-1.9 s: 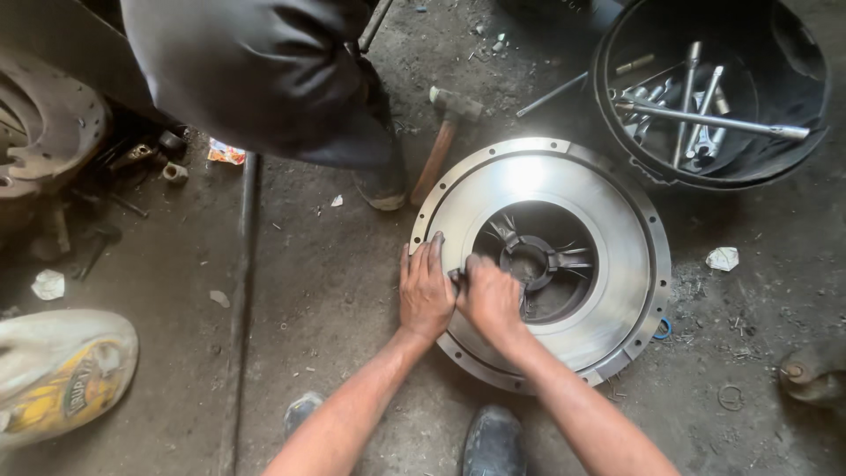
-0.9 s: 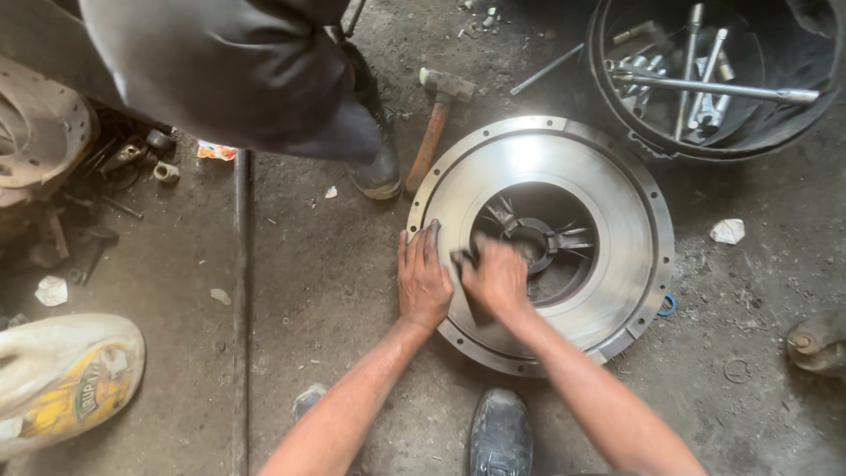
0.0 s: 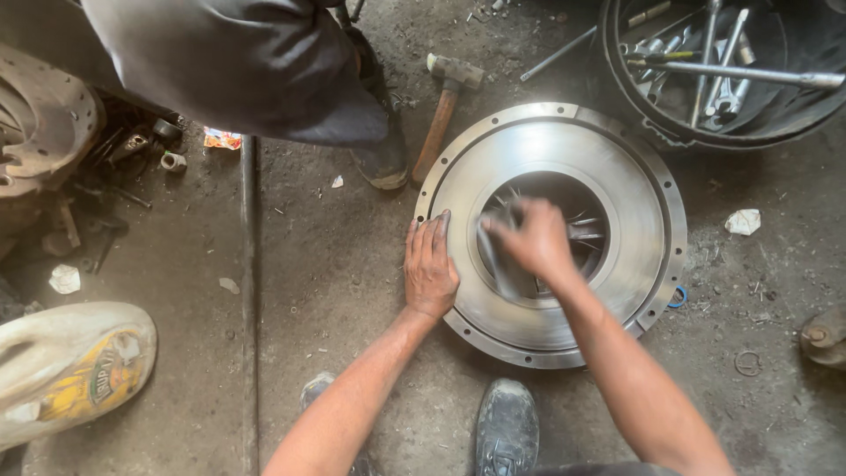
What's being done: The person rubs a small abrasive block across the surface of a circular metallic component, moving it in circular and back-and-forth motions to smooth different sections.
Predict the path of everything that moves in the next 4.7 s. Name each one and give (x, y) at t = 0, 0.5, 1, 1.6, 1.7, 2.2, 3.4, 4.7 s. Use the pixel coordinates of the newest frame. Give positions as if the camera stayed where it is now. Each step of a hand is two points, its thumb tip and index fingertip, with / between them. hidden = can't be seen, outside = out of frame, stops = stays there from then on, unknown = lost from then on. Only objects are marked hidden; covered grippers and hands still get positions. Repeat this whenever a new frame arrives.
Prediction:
small dark abrasive block: (494, 254) (478, 258) (481, 258) (480, 245) (480, 264) (484, 261) (511, 297) (524, 312)
left hand: (443, 256)/(443, 212) (445, 256)/(443, 214) (449, 255)/(447, 214) (453, 255)/(452, 218) (450, 252)/(448, 214) (452, 251)/(448, 217) (483, 284)/(499, 273) (493, 286)/(509, 283)
right hand: (485, 225)/(501, 220) (476, 257)/(492, 243) (475, 261)/(501, 241) (477, 253)/(499, 233) (482, 267)/(505, 245) (478, 262)/(500, 243) (517, 313)/(539, 295) (548, 326)/(550, 307)

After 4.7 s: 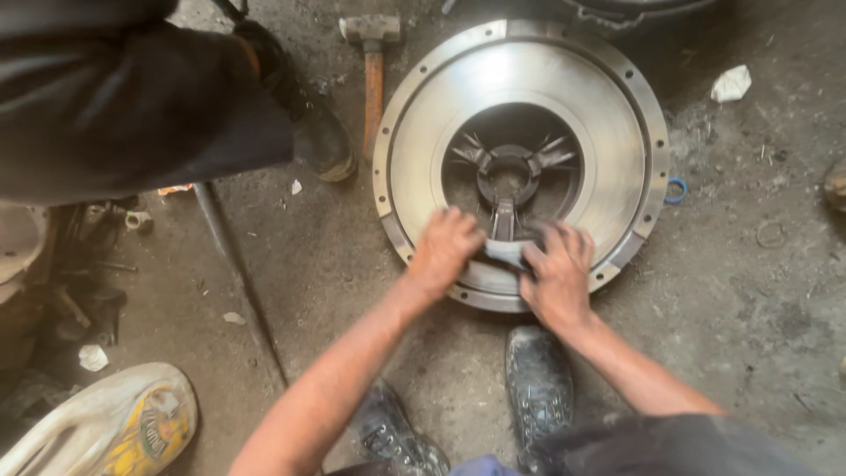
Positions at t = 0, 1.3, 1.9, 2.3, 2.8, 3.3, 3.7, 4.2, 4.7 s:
small dark abrasive block: (500, 262) (556, 254) (525, 286) (604, 210) (591, 239) (561, 273) (605, 195) (594, 227) (564, 275)
left hand: (463, 244)/(478, 237) (529, 268)/(531, 253) (505, 290)/(504, 276) (580, 231)/(575, 217) (561, 256)/(563, 236) (541, 287)/(535, 273) (588, 220)/(573, 214) (571, 248)/(566, 237) (548, 279)/(543, 266)
right hand: (528, 270)/(525, 250) (590, 253)/(582, 228) (561, 276)/(558, 264) (624, 209)/(615, 185) (616, 225)/(619, 207) (571, 265)/(630, 202) (610, 189)/(698, 120) (599, 209)/(695, 149) (585, 255)/(656, 199)

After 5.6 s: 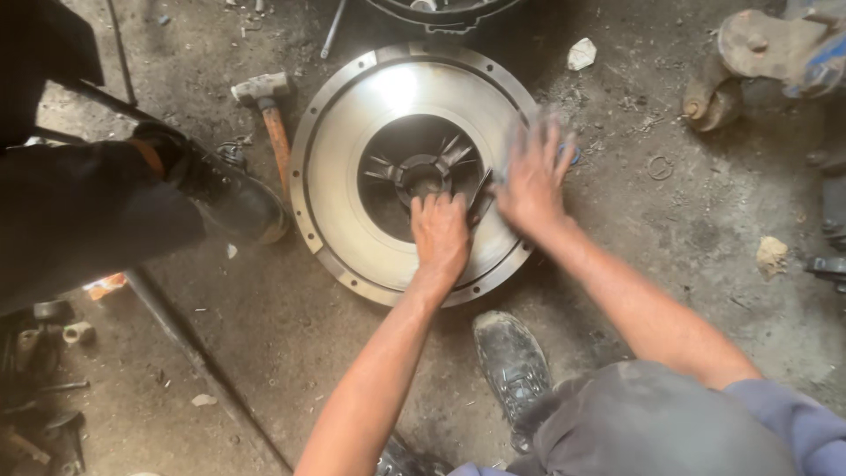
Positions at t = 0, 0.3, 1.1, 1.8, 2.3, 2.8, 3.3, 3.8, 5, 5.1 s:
small dark abrasive block: (481, 200) (473, 254) (492, 210) (495, 174) (495, 207) (498, 185) (476, 143) (485, 165) (468, 211) (463, 201)
left hand: (469, 217)/(461, 211) (456, 264)/(451, 253) (486, 230)/(475, 222) (491, 198)/(480, 191) (493, 228)/(479, 218) (495, 207)/(484, 202) (479, 169)/(467, 168) (477, 189)/(471, 184) (460, 229)/(449, 221) (461, 219)/(449, 211)
right hand: (492, 191)/(523, 119) (485, 235)/(525, 171) (490, 185)/(540, 119) (492, 150)/(543, 84) (493, 196)/(539, 130) (498, 175)/(532, 116) (477, 143)/(516, 64) (480, 151)/(526, 85) (473, 207)/(501, 137) (475, 195)/(485, 126)

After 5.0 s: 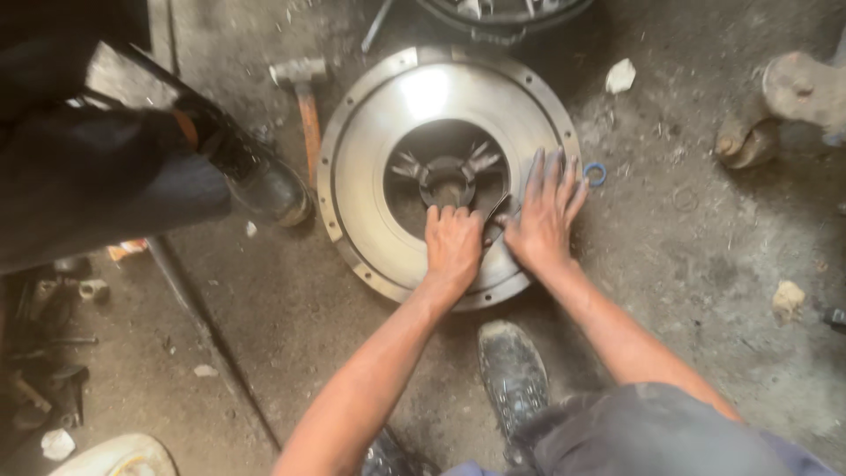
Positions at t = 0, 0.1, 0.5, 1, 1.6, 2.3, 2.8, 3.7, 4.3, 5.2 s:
small dark abrasive block: (496, 222) (493, 211) (487, 244) (464, 254) (402, 255) (365, 263) (428, 223) (405, 221) (404, 243) (398, 193)
left hand: (485, 238)/(475, 229) (488, 229)/(477, 219) (470, 250)/(468, 245) (440, 254)/(440, 251) (292, 275)/(289, 267) (364, 302)/(336, 275) (413, 269)/(397, 242) (395, 258)/(384, 221) (397, 282)/(380, 236) (388, 233)/(378, 189)
right hand: (501, 219)/(539, 155) (504, 207)/(525, 142) (505, 245)/(496, 222) (476, 264)/(463, 241) (421, 261)/(413, 241) (373, 269)/(386, 249) (435, 243)/(443, 213) (417, 235)/(431, 209) (409, 252)/(427, 220) (399, 202)/(427, 170)

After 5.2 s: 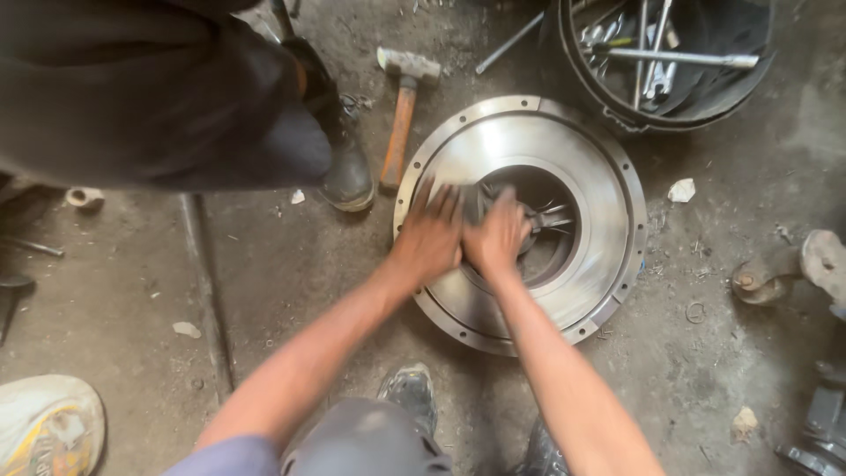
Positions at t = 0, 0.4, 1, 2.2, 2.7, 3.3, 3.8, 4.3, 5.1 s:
small dark abrasive block: (469, 205) (460, 251) (457, 268) (485, 280) (464, 270) (465, 276) (445, 259) (426, 216) (426, 229)
left hand: (450, 242)/(455, 194) (446, 288)/(446, 239) (454, 311)/(447, 259) (433, 235)/(444, 204) (437, 233)/(444, 206) (431, 232)/(431, 196) (423, 233)/(407, 189) (416, 231)/(394, 188) (418, 232)/(395, 186)
right hand: (462, 213)/(500, 192) (455, 262)/(497, 241) (457, 279)/(488, 246) (491, 296)/(508, 263) (476, 287)/(491, 249) (469, 290)/(492, 247) (443, 278)/(475, 233) (430, 235)/(463, 188) (443, 266)/(420, 233)

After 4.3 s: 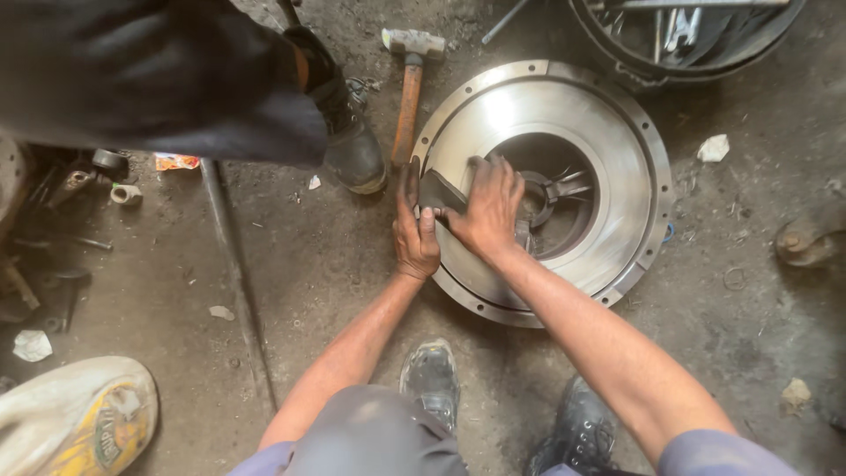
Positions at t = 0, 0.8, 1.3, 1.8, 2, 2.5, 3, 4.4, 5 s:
small dark abrasive block: (442, 194) (442, 207) (517, 91) (581, 104) (628, 142) (616, 138) (559, 99) (462, 234) (472, 240)
left hand: (429, 207)/(406, 166) (432, 207)/(407, 165) (441, 203)/(415, 161) (446, 201)/(415, 162) (446, 204)/(416, 163) (455, 201)/(425, 161) (452, 196)/(421, 158) (439, 201)/(409, 156) (437, 200)/(410, 153)
right hand: (448, 213)/(477, 162) (462, 243)/(436, 211) (514, 121)/(504, 86) (569, 154)/(574, 98) (595, 156)/(612, 124) (597, 153)/(606, 119) (552, 147)/(550, 102) (472, 269)/(452, 228) (487, 270)/(465, 232)

